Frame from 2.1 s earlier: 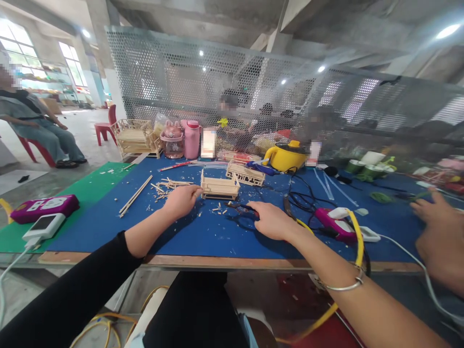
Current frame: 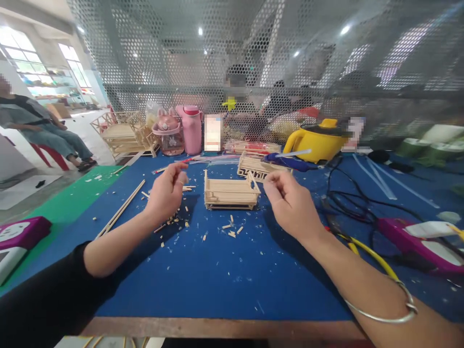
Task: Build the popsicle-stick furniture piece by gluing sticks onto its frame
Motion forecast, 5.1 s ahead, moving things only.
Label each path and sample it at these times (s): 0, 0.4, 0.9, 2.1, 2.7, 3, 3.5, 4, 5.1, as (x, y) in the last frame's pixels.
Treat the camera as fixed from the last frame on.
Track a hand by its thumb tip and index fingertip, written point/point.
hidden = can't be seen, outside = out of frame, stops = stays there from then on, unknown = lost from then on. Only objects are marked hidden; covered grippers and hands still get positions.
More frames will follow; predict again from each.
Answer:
dark blue-handled cutting pliers: (299, 203) (320, 207) stops
short wooden stick piece: hidden hidden (239, 231) (253, 200) (248, 200) (248, 201) (248, 197) (242, 206) (245, 205)
left hand: (188, 173)/(190, 171) (213, 196)/(209, 193) (223, 207)/(232, 183) (241, 219)/(239, 226) (206, 185)/(204, 182) (240, 203)/(250, 182) (237, 199)/(242, 199) (239, 207)/(243, 204) (244, 203)/(246, 208)
right hand: (264, 187)/(262, 183) (256, 209)/(248, 184) (242, 225)/(239, 228) (257, 203)/(258, 198) (249, 203)/(247, 203) (252, 202)/(248, 204) (255, 199)/(253, 198) (259, 197)/(256, 193) (249, 207)/(247, 203)

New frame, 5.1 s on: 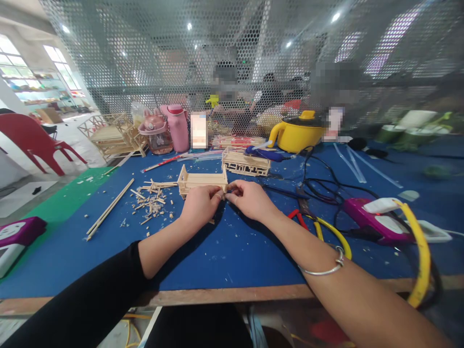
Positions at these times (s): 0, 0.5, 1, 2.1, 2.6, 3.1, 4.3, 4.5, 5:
dark blue-handled cutting pliers: (279, 191) (279, 191) (279, 191) (279, 191) (261, 184) (249, 204) (236, 219) stops
short wooden stick piece: (223, 194) (223, 194) (223, 194) (207, 201) (238, 238) hidden (209, 204) (214, 205) (217, 211)
left hand: (222, 192)/(225, 196) (221, 192)/(223, 201) (220, 192)/(224, 199) (208, 198)/(205, 210) (235, 244)/(238, 241) (240, 262)/(246, 263) (208, 202)/(210, 222) (212, 207)/(216, 221) (217, 213)/(215, 227)
right hand: (227, 196)/(226, 192) (227, 196)/(225, 192) (228, 195)/(225, 191) (261, 207)/(271, 211) (282, 205)/(287, 221) (229, 237)/(221, 200) (249, 243)/(229, 209) (252, 241)/(234, 208) (252, 242)/(235, 212)

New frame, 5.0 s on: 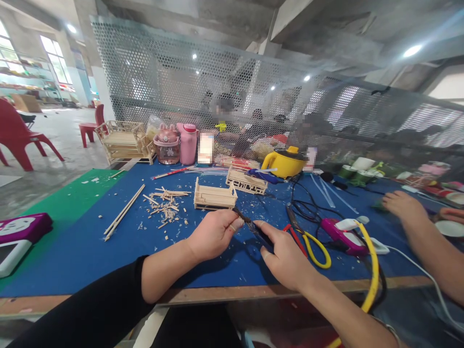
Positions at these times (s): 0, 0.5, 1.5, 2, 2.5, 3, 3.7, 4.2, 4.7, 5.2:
dark blue-handled cutting pliers: (254, 228) (256, 235) (251, 229) (259, 213) (259, 214) (282, 205) stops
short wooden stick piece: (240, 218) (243, 222) (241, 219) (236, 219) (233, 219) (229, 214) (230, 205) stops
left hand: (241, 220)/(237, 232) (246, 222)/(241, 240) (244, 220)/(238, 237) (243, 222)/(240, 235) (240, 221)/(232, 237) (232, 220)/(225, 230) (225, 205)/(224, 206) (227, 204)/(226, 207) (229, 203)/(229, 204) (229, 203)/(231, 207)
right hand: (263, 247)/(247, 222) (266, 254)/(261, 255) (259, 248)/(240, 232) (276, 236)/(266, 205) (271, 225)/(265, 199) (233, 216)/(228, 219) (234, 205)/(233, 207) (234, 204)/(231, 204) (241, 203)/(237, 193) (236, 204)/(235, 197)

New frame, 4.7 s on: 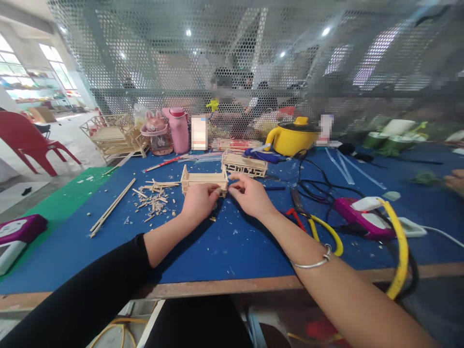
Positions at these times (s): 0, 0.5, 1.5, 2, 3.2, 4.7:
blue hot glue gun: (264, 156) (264, 156) (264, 156) (264, 156) hidden (244, 185)
short wooden stick piece: (224, 190) (223, 190) (222, 190) (223, 189) (222, 187) (180, 175)
left hand: (220, 189)/(221, 190) (219, 189)/(223, 194) (219, 190)/(224, 190) (219, 192)/(225, 189) (220, 189)/(224, 197) (182, 173)/(187, 174)
right hand: (233, 188)/(228, 178) (228, 190)/(227, 182) (228, 191)/(220, 186) (225, 191)/(219, 185) unknown

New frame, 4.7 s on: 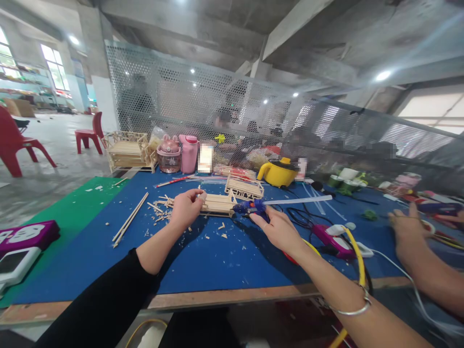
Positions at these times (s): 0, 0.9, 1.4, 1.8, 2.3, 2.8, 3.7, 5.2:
blue hot glue gun: (252, 209) (252, 209) (276, 191) (257, 182) (260, 185) stops
short wooden stick piece: (200, 195) (204, 196) (207, 200) (222, 212) (224, 213) (230, 215) (228, 209) (229, 208)
left hand: (204, 194)/(204, 195) (207, 195)/(207, 196) (213, 199)/(211, 202) (225, 211)/(223, 216) (225, 213)/(225, 218) (229, 220)/(233, 220) (224, 215)/(223, 210) (226, 211)/(225, 216)
right hand: (254, 213)/(254, 206) (253, 212)/(253, 208) (275, 196)/(274, 192) (260, 184)/(259, 182) (275, 184)/(269, 172) (234, 215)/(230, 217) (233, 207)/(232, 208) (232, 208)/(231, 209)

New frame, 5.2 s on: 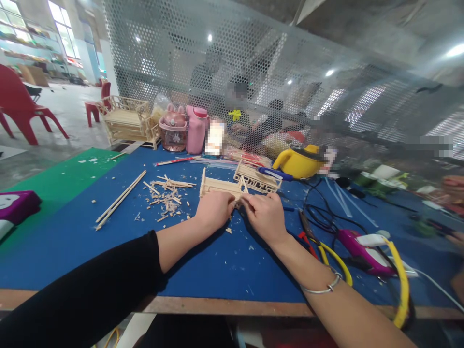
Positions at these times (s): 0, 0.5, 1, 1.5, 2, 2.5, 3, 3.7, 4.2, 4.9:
left hand: (234, 201)/(232, 207) (237, 200)/(239, 197) (240, 199)/(243, 200) (241, 200)/(241, 200) (238, 200)/(236, 197) (230, 201)/(233, 196) (218, 176)/(225, 172) (234, 206)/(246, 183) (235, 196)/(248, 178) (237, 196)/(248, 179)
right hand: (242, 199)/(241, 200) (246, 201)/(240, 197) (249, 202)/(241, 197) (257, 196)/(250, 193) (260, 196)/(253, 187) (264, 203)/(256, 196) (261, 199)/(258, 197) (258, 211)/(251, 186) (252, 213)/(245, 188) (248, 203)/(242, 198)

